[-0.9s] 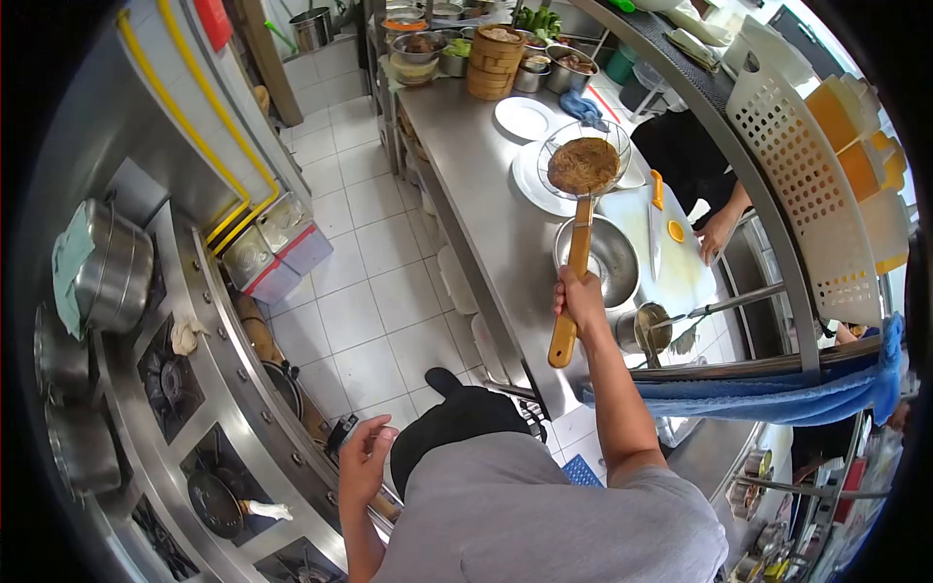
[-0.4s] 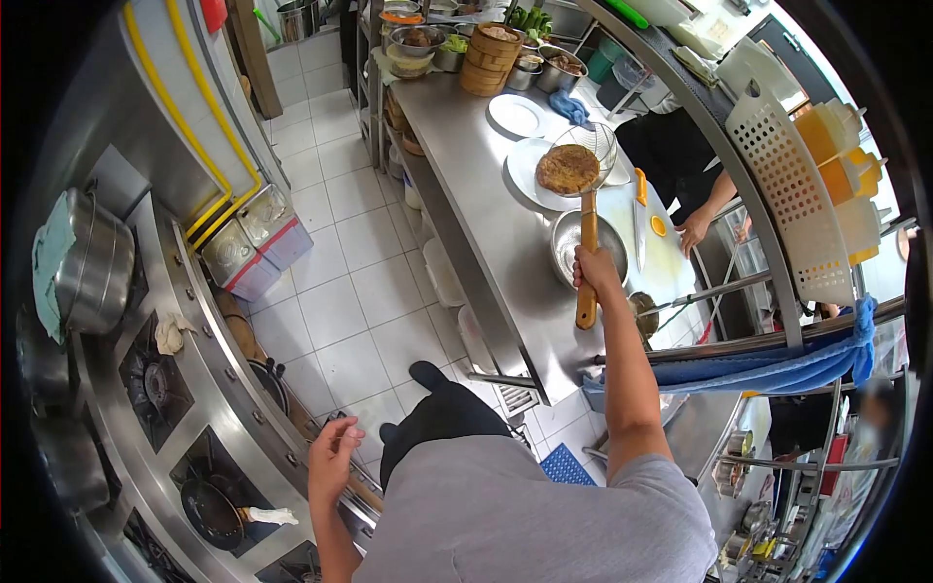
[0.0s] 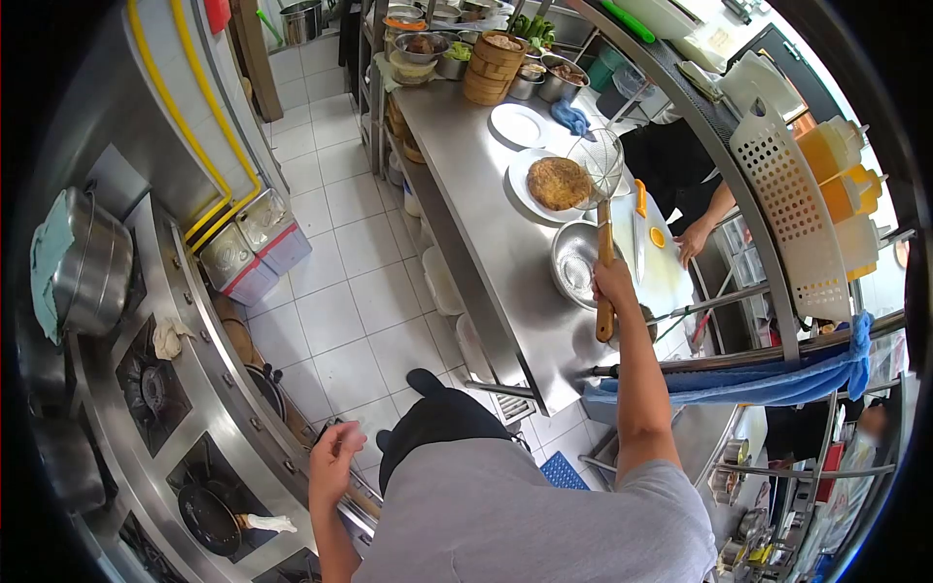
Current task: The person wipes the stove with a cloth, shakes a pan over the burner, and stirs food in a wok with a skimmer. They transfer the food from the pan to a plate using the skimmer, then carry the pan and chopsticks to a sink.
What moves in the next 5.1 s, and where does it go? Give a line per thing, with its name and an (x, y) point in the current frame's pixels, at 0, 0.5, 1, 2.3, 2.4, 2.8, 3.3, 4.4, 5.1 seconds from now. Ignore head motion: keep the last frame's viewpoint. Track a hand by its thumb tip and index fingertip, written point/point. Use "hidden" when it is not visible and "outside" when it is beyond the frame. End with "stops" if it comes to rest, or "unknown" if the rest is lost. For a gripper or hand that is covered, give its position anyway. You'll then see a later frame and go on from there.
wire skimmer with wooden handle: (604, 208) (609, 210) (619, 191) outside outside hidden hidden hidden hidden
small black frying pan: (211, 520) (211, 520) (211, 520) (222, 557) (221, 555) (225, 574) (305, 486) (391, 485) hidden
left hand: (354, 435)/(356, 425) (372, 409)/(374, 401) (404, 390)/(405, 381) outside outside unknown
right hand: (596, 261)/(597, 276) (601, 266)/(603, 280) (608, 253)/(609, 263) (260, 535)/(278, 534) (256, 536)/(270, 528) (282, 552)/(295, 548) (386, 486)/(406, 479) (426, 494)/(430, 490) (503, 452)/(506, 443)

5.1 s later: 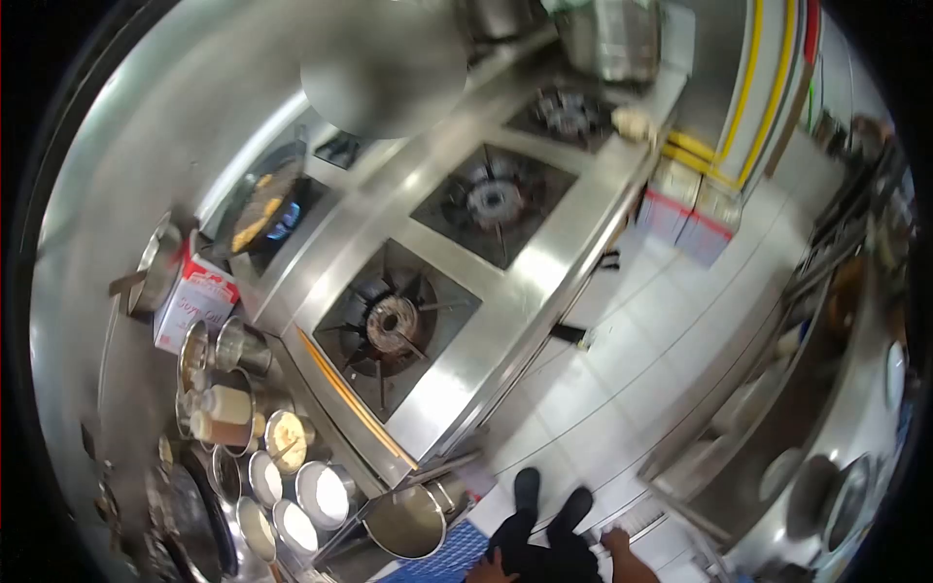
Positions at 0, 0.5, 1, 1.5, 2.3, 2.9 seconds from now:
long wooden chopsticks: (354, 398) (354, 398) (343, 387) (522, 210) (823, 151) (847, 88)
left hand: (522, 572)/(497, 544) (436, 505)/(435, 498) (388, 433)/(385, 438) (551, 327)/(552, 342) (826, 160)/(825, 173) (849, 93)/(851, 100)
right hand: (599, 535)/(607, 535) (587, 485)/(591, 479) (509, 417)/(517, 415) (628, 321)/(619, 330) (827, 167)/(817, 174) (849, 188)/(846, 195)

